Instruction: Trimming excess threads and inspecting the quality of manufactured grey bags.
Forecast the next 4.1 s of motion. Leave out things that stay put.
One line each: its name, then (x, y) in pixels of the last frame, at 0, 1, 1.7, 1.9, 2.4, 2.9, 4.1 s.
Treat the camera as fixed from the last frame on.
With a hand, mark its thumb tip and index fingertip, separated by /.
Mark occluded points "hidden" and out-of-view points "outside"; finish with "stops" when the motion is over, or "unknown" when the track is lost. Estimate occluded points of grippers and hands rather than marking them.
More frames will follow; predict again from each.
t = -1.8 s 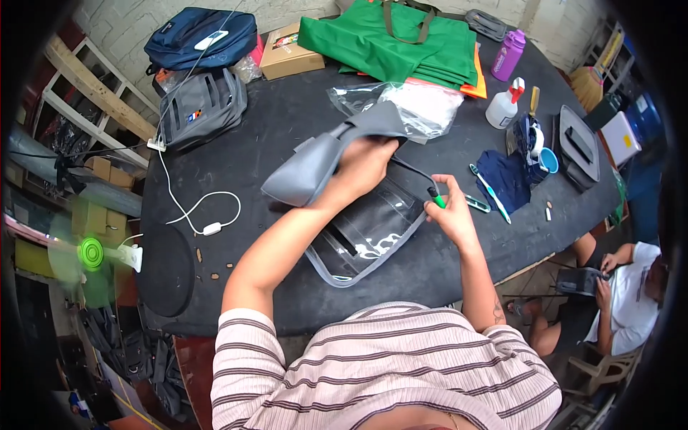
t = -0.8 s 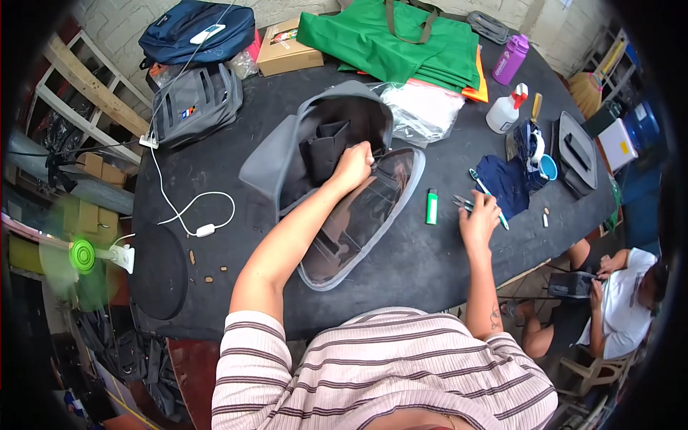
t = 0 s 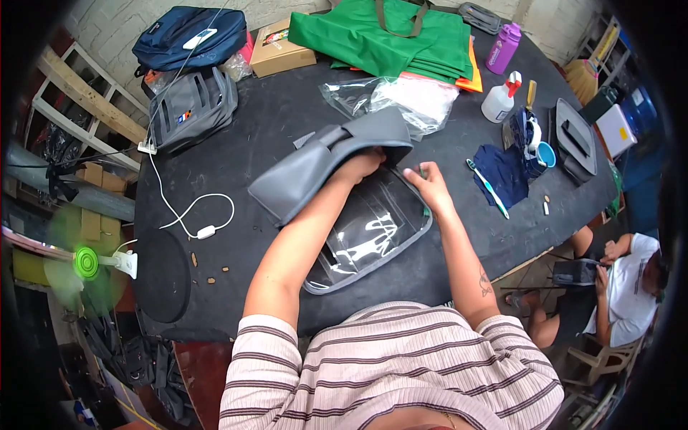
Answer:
grey zippered bag with clear lid: (344, 193) (338, 185) (344, 176) (348, 177) (346, 181) (351, 178) (353, 178)
green-handled thread snips: (414, 172) (402, 166) (445, 167) (448, 160) (417, 159) (391, 254) (376, 246)
left hand: (381, 158)/(382, 157) (388, 154)/(387, 156) (386, 144)/(383, 149) (378, 139)/(378, 143) (366, 180)/(362, 180) (358, 158)/(356, 161) (346, 196)/(347, 187)
right hand: (405, 171)/(416, 170) (410, 172)/(411, 171) (437, 178)/(446, 169) (449, 173)/(455, 161) (427, 191)/(433, 159) (407, 251)/(402, 245) (400, 243)/(390, 235)

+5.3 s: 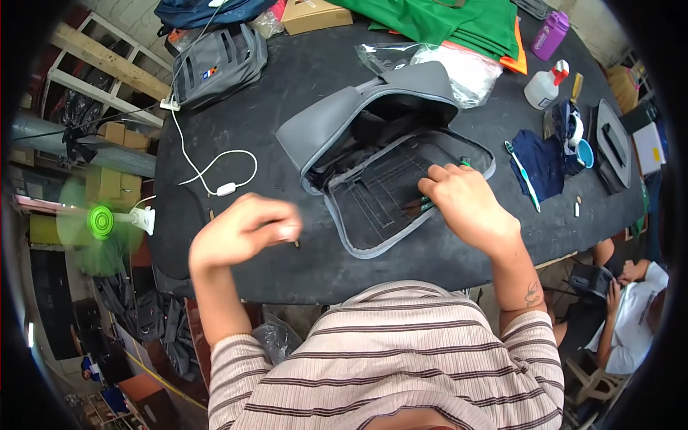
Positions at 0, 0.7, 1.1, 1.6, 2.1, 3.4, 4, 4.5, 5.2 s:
grey zippered bag with clear lid: (385, 153) (377, 154) (375, 155) (376, 152) (374, 166) (385, 169) stops
green lighter: (466, 164) (466, 164) (466, 164) (466, 164) (466, 164) (375, 163) (373, 172) (378, 169) (373, 173)
green-handled thread snips: (419, 205) (419, 216) (414, 211) (429, 181) (518, 182) (505, 177) stops
left hand: (294, 235)/(287, 238) (354, 175)/(368, 162) (351, 182)/(343, 181) (299, 220)/(296, 204) (326, 201)/(293, 153) (330, 197)/(319, 164) (327, 202)/(324, 171) (326, 201)/(322, 170) (326, 204)/(321, 176)
right hand: (447, 199)/(436, 193) (448, 214)/(438, 208) (442, 207)/(432, 200) (441, 223)/(440, 169) (479, 168)/(494, 167) (365, 174)/(371, 165) (371, 178)/(375, 169) (368, 182)/(376, 170) (367, 181)/(369, 174)

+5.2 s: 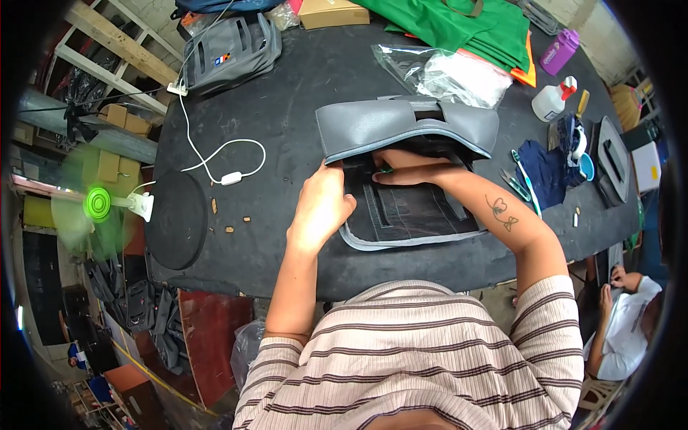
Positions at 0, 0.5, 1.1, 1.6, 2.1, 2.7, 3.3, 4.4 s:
grey zippered bag with clear lid: (406, 169) (409, 169) (406, 170) (406, 172) (398, 171) (409, 98) (399, 93) (403, 98)
green lighter: (385, 172) (388, 174) (450, 168) (442, 170) (476, 222) (505, 102) (502, 95) (504, 101)
left hand: (343, 196)/(339, 168) (345, 195)/(340, 169) (339, 197)/(337, 168) (344, 196)/(336, 164) (336, 190)/(319, 158) (354, 135)/(335, 129) (330, 101)/(322, 82) (343, 113)/(329, 86)
right hand: (381, 178)/(382, 172) (381, 182)/(385, 174) (447, 173)/(445, 150) (440, 176)/(439, 159) (491, 257)/(472, 215) (508, 118)/(487, 107) (485, 88)/(484, 83) (488, 89)/(488, 82)

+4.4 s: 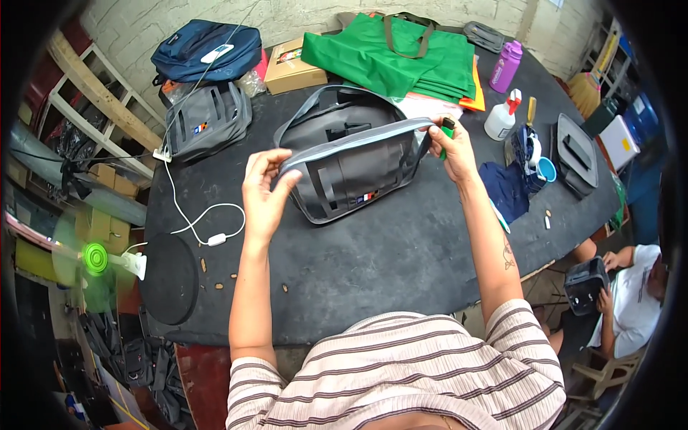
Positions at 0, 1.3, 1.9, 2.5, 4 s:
grey zippered bag with clear lid: (353, 154) (353, 161) (352, 156) (327, 200) (329, 219)
green lighter: (446, 135) (394, 112) (424, 87) hidden (385, 149)
left hand: (302, 176)/(289, 154) (299, 142)/(295, 155) (297, 160)/(307, 165) (363, 190)/(371, 183) (347, 187)/(337, 131)
right hand: (430, 128)/(431, 121) (378, 129)/(388, 112) (402, 84)/(405, 93) (370, 113)/(365, 110) (355, 159)/(366, 152)

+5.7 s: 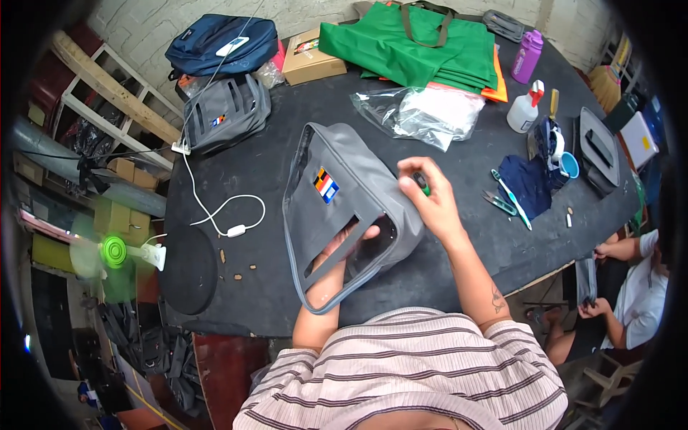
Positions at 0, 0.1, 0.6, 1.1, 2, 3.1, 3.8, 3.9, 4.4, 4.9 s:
grey zippered bag with clear lid: (346, 210) (342, 208) (344, 203) (355, 195) (332, 177) (323, 179) (323, 179) (319, 176) (337, 129) (340, 120)
green lighter: (421, 184) (424, 198) (432, 193) (449, 183) (385, 147) (374, 144) (419, 127) (427, 126) (382, 105) (390, 93)
left hand: (319, 194)/(356, 182) (313, 202)/(345, 182) (340, 203)/(348, 170) (349, 171)/(369, 155) (323, 163)/(332, 121) (320, 129)/(346, 106) (282, 138)/(311, 109) (277, 133)/(301, 106) (343, 80)/(364, 69) (352, 74)/(372, 68)
right hand: (399, 189)/(402, 179) (394, 217)/(397, 174) (398, 197)/(399, 172) (434, 181)/(448, 168) (370, 146)/(388, 139) (355, 142)/(371, 133) (411, 128)/(412, 128) (421, 129)/(422, 133) (368, 98)/(381, 105) (380, 88)/(385, 97)

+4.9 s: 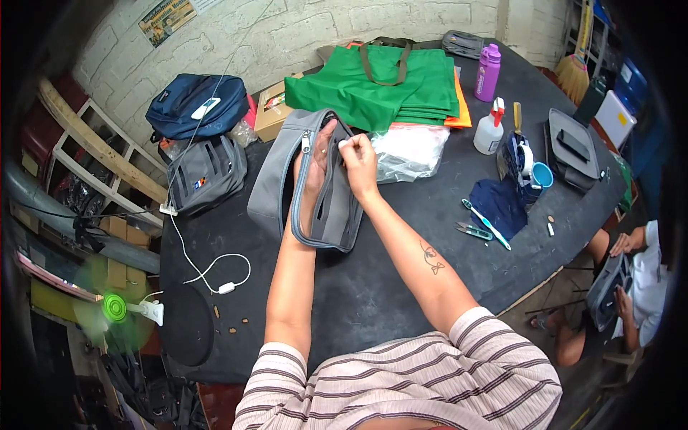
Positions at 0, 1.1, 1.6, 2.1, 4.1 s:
grey zippered bag with clear lid: (306, 180) (304, 192) (300, 197) (285, 207) (315, 273)
green lighter: (350, 145) (382, 184) (358, 182) (417, 176) (394, 219)
left hand: (311, 135)/(330, 124) (273, 145)/(295, 126) (274, 150)/(293, 131) (252, 178)/(270, 157) unknown
right hand: (341, 142)/(347, 150) (369, 180)/(383, 181) (345, 180)/(362, 176) (405, 176)/(407, 176) (367, 222)/(375, 231)

